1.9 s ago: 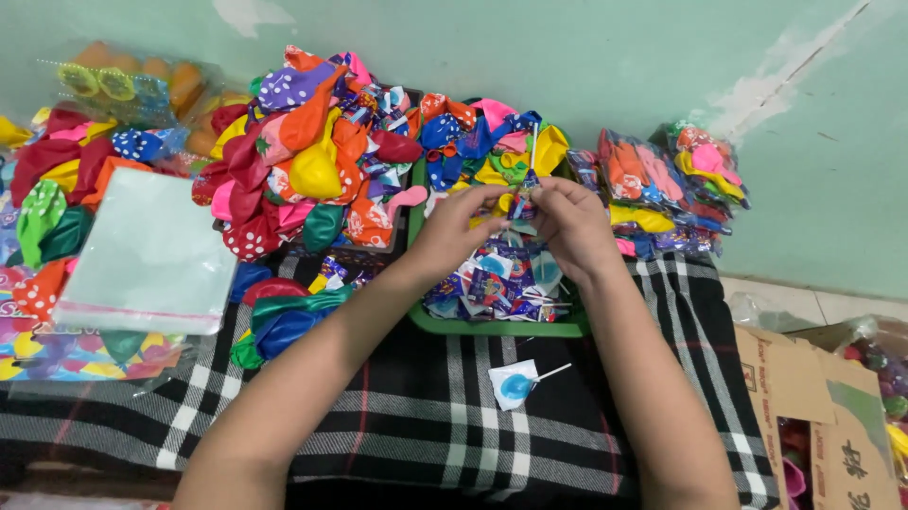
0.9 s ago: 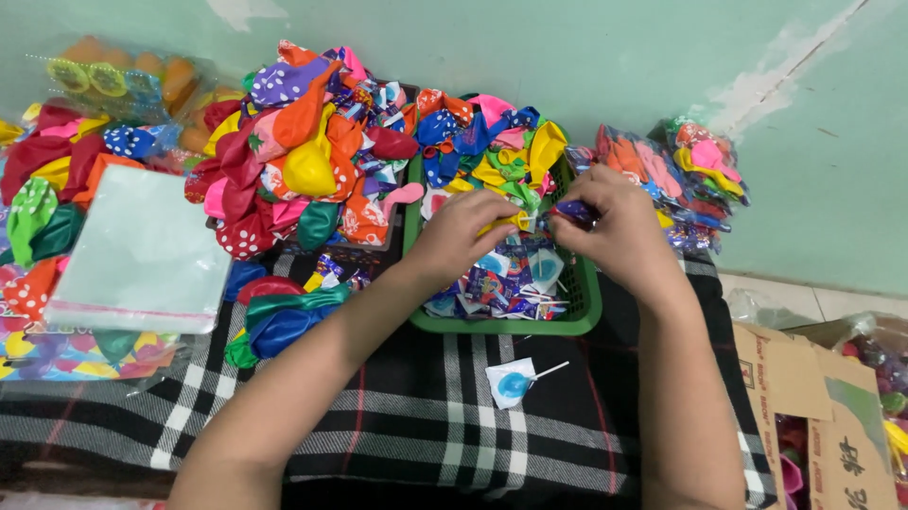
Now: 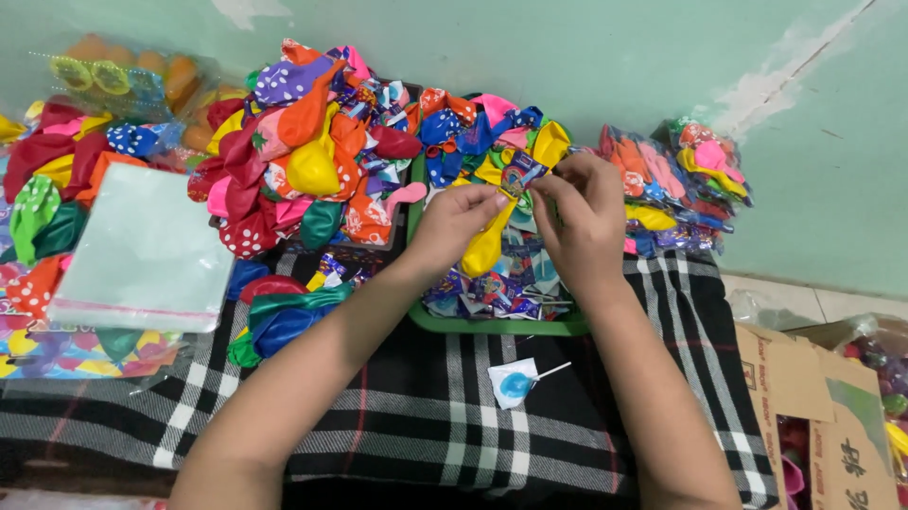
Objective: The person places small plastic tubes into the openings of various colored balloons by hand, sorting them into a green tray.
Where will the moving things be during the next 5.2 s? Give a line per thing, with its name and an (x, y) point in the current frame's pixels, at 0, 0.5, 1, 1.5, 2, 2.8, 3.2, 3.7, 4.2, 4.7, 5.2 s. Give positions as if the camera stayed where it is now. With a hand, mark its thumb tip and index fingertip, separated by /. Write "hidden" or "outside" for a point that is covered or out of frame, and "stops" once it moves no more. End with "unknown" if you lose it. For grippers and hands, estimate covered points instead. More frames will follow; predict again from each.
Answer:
yellow balloon: (485, 245) (491, 245) (496, 254) (493, 253) (489, 256) (466, 257) (439, 216) (327, 105) (327, 147) stops
lollipop in purple wrapper: (521, 174) (518, 171) (530, 185) (523, 188) (523, 192) (509, 192) (474, 154) (323, 69) hidden hidden hidden
light green printed balloon: hidden hidden hidden hidden hidden hidden (519, 185) (519, 185) (522, 190) (482, 200) (464, 189)
left hand: (499, 201)/(508, 199) (498, 199)/(506, 197) (506, 212)/(517, 210) (505, 206)/(510, 199) (504, 206)/(508, 195) (496, 209)/(497, 159) (469, 188)/(461, 151) (325, 108)/(298, 70) (352, 85)/(348, 52) (485, 193)/(482, 210) (464, 182)/(475, 184)
right hand: (538, 182)/(536, 176) (522, 191)/(517, 194) (539, 194)/(541, 198) (540, 191)/(538, 198) (536, 196)/(536, 201) (522, 203)/(524, 209) (521, 197)/(520, 197) (529, 208)/(529, 197) (535, 206)/(536, 201) (496, 224)/(492, 213) (492, 275)/(495, 270)

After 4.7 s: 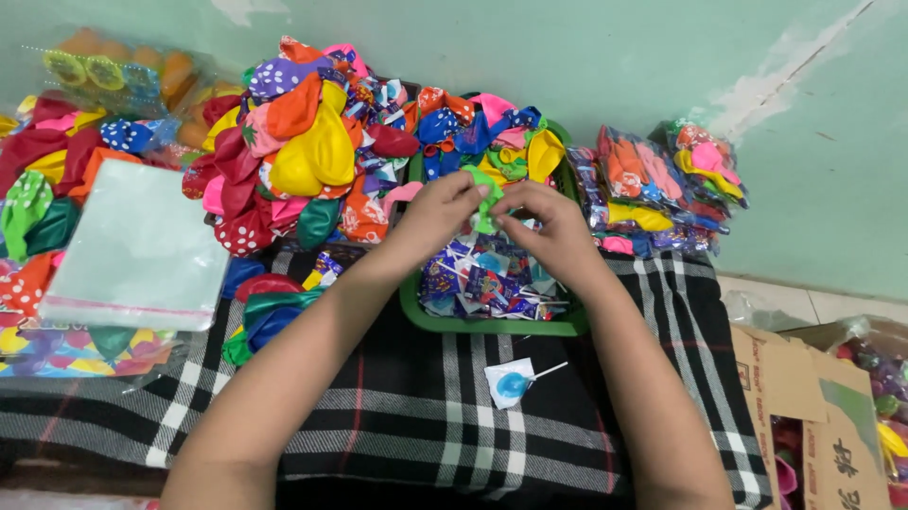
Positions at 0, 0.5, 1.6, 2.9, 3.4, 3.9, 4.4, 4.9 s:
light green printed balloon: (484, 198) (466, 188) (469, 244) (484, 251) (495, 223) (483, 244) (492, 245) (493, 231)
blue lollipop in purple wrapper: hidden (507, 260) (523, 241) (535, 240) (579, 174) (557, 190) (539, 187) (531, 192)
left hand: (487, 192)/(483, 209) (465, 181)/(477, 183) (496, 250)/(491, 246) (517, 247)/(510, 258) (504, 229)/(508, 218) (501, 229)/(500, 215) (509, 223)/(511, 208) (505, 214)/(510, 201)
right hand: (498, 223)/(494, 212) (494, 274)/(496, 269) (501, 277)/(510, 236) (526, 263)/(520, 238) (560, 194)/(565, 193) (532, 211)/(542, 200) (515, 208)/(533, 212) (516, 216)/(531, 218)

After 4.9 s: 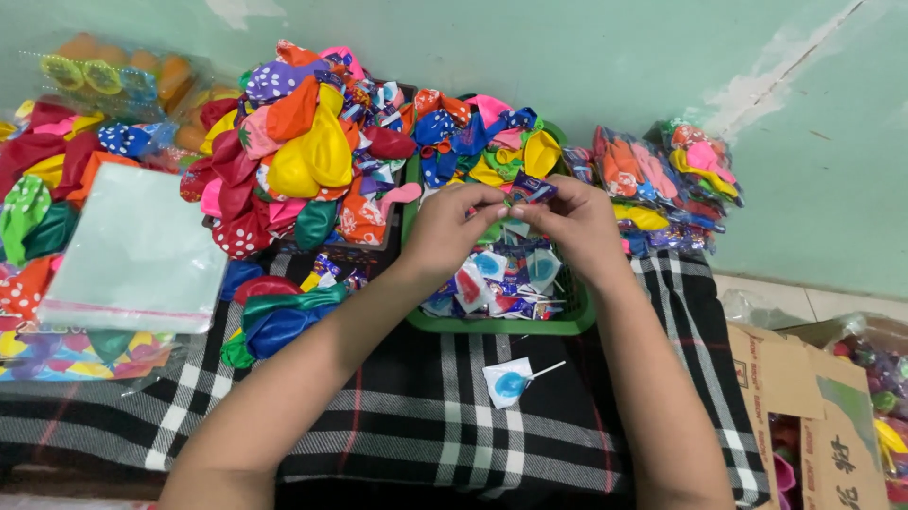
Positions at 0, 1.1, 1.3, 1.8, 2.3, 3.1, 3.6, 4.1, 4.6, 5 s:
light green printed balloon: (491, 231) (497, 245) (502, 255) (497, 254) (486, 267) (490, 245) (329, 130) stops
blue lollipop in purple wrapper: (529, 191) (529, 177) (531, 188) (525, 190) (515, 202) (518, 185) (312, 39) (285, 69) hidden hidden
left hand: (503, 214)/(508, 201) (508, 211)/(513, 203) (507, 216)/(517, 212) (509, 214)/(510, 205) (498, 209)/(496, 205) (509, 206)/(493, 231) (304, 87)/(301, 47) (299, 96)/(294, 78) (416, 130)/(427, 100) (501, 225)/(504, 225)
right hand: (514, 216)/(529, 217) (546, 190)/(544, 196) (544, 194)/(544, 198) (541, 195)/(543, 202) (529, 209)/(536, 216) (534, 202)/(538, 207) (535, 197)/(532, 194) (527, 232)/(507, 224) (520, 272)/(497, 239) (530, 220)/(532, 208)

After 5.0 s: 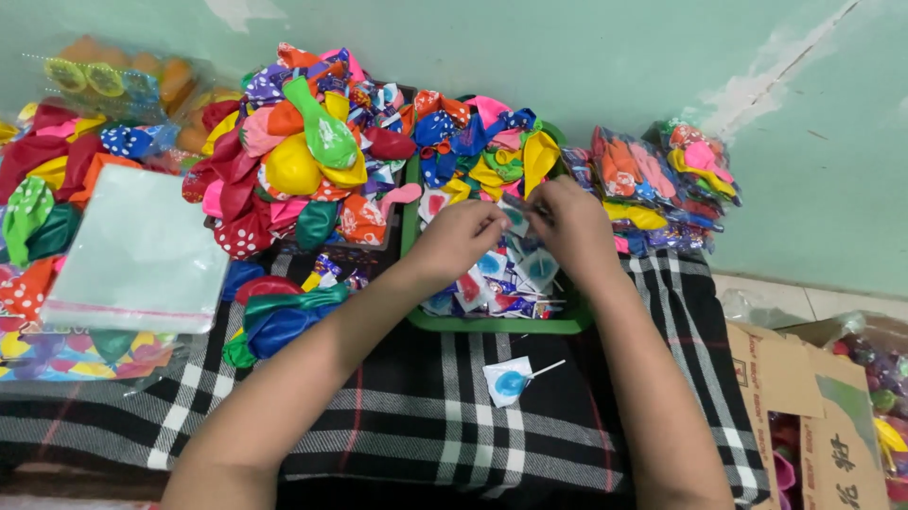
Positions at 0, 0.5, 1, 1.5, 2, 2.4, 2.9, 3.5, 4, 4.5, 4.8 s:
blue lollipop in purple wrapper: (516, 217) (505, 186) (500, 175) (504, 183) (498, 183) (501, 204) (564, 169) (572, 161) (523, 209) (546, 177) (558, 171)
yellow balloon: (455, 190) hidden hidden hidden hidden hidden (460, 189) (490, 197) (484, 191) (490, 197) (512, 226)
left hand: (502, 226)/(505, 226) (501, 207)/(507, 186) (494, 197)/(501, 191) (502, 206)/(501, 194) (497, 207)/(484, 199) (490, 216)/(495, 199) (461, 204)/(453, 203) (465, 193)/(497, 184) (463, 161)/(483, 152) (486, 182)/(488, 158) (505, 232)/(526, 186)
right hand: (531, 221)/(533, 209) (510, 208)/(514, 195) (515, 200)/(509, 189) (508, 207)/(515, 199) (501, 211)/(504, 199) (492, 217)/(497, 215) (549, 182)/(544, 201) (563, 177)/(557, 194) (522, 227)/(520, 223) (542, 194)/(544, 206) (556, 185)/(552, 195)

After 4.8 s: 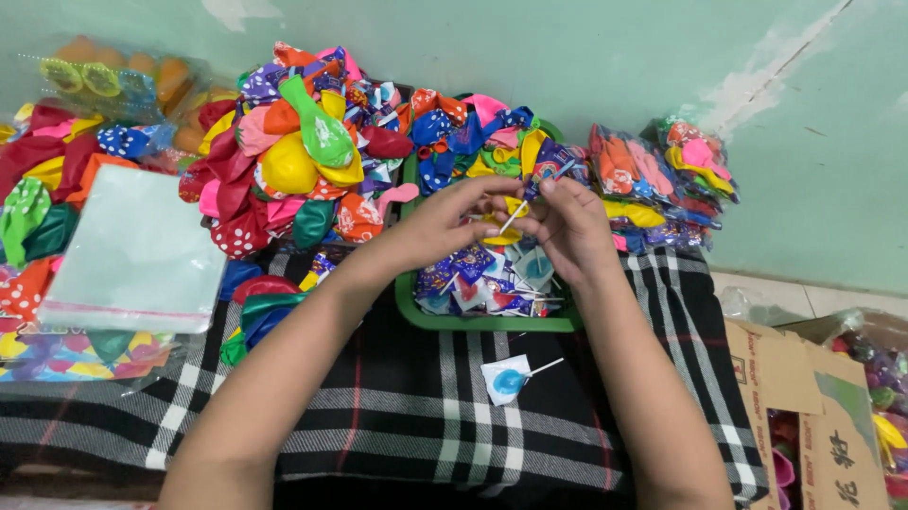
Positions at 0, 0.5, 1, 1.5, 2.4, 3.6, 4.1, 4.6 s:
blue lollipop in purple wrapper: (549, 169) (551, 169) (590, 151) (561, 171) (506, 164) (519, 186) (516, 188) (506, 199)
yellow balloon: (504, 224) (475, 228) (476, 217) (476, 226) (469, 237) (470, 258) (489, 247) (483, 261)
left hand: (497, 229)/(518, 183) (489, 208)/(501, 202) (488, 201)/(495, 201) (488, 209)/(502, 207) (490, 191)/(491, 225) (510, 210)/(491, 256) (498, 209)/(499, 200) (498, 210)/(489, 206)
right hand: (548, 182)/(543, 193) (548, 184)/(547, 195) (581, 170)/(576, 186) (546, 192)/(543, 199) (512, 194)/(510, 184) (531, 198)/(533, 202) (528, 200)/(534, 204) (519, 214)/(525, 219)

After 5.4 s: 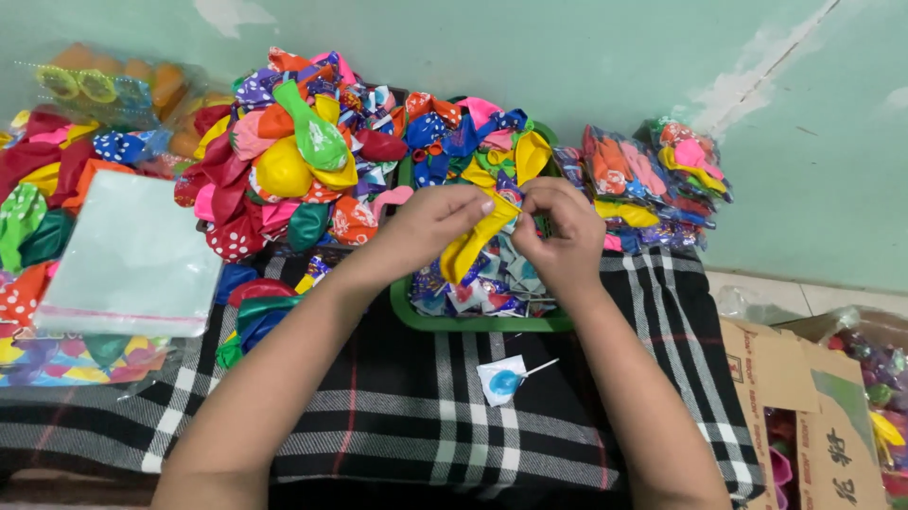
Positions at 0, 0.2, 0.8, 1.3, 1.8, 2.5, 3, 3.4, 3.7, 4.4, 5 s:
blue lollipop in purple wrapper: (506, 190) (506, 181) (515, 172) (298, 41) hidden hidden hidden hidden hidden hidden hidden
yellow balloon: (472, 244) (470, 244) (472, 210) (290, 73) (273, 93) stops
lollipop in purple wrapper: hidden hidden hidden hidden hidden (479, 229) (494, 217) (504, 204) (483, 181) (514, 175) (501, 203)
left hand: (482, 204)/(492, 220) (486, 203)/(491, 213) (479, 211)/(473, 206) (315, 110)/(302, 84) (339, 96)/(326, 60) (459, 263)/(464, 242) (473, 228)/(471, 213) (482, 223)/(489, 197) (479, 204)/(473, 188) (473, 192)/(472, 177) (468, 210)/(486, 195)
right hand: (520, 208)/(526, 213) (524, 202)/(526, 192) (524, 190)/(534, 159) (539, 188)/(539, 169) (516, 240)/(503, 224) (492, 258)/(479, 236) (494, 233)/(489, 215) (498, 218)/(507, 189) (489, 214)/(497, 197) (511, 202)/(512, 199) (512, 222)/(512, 223)

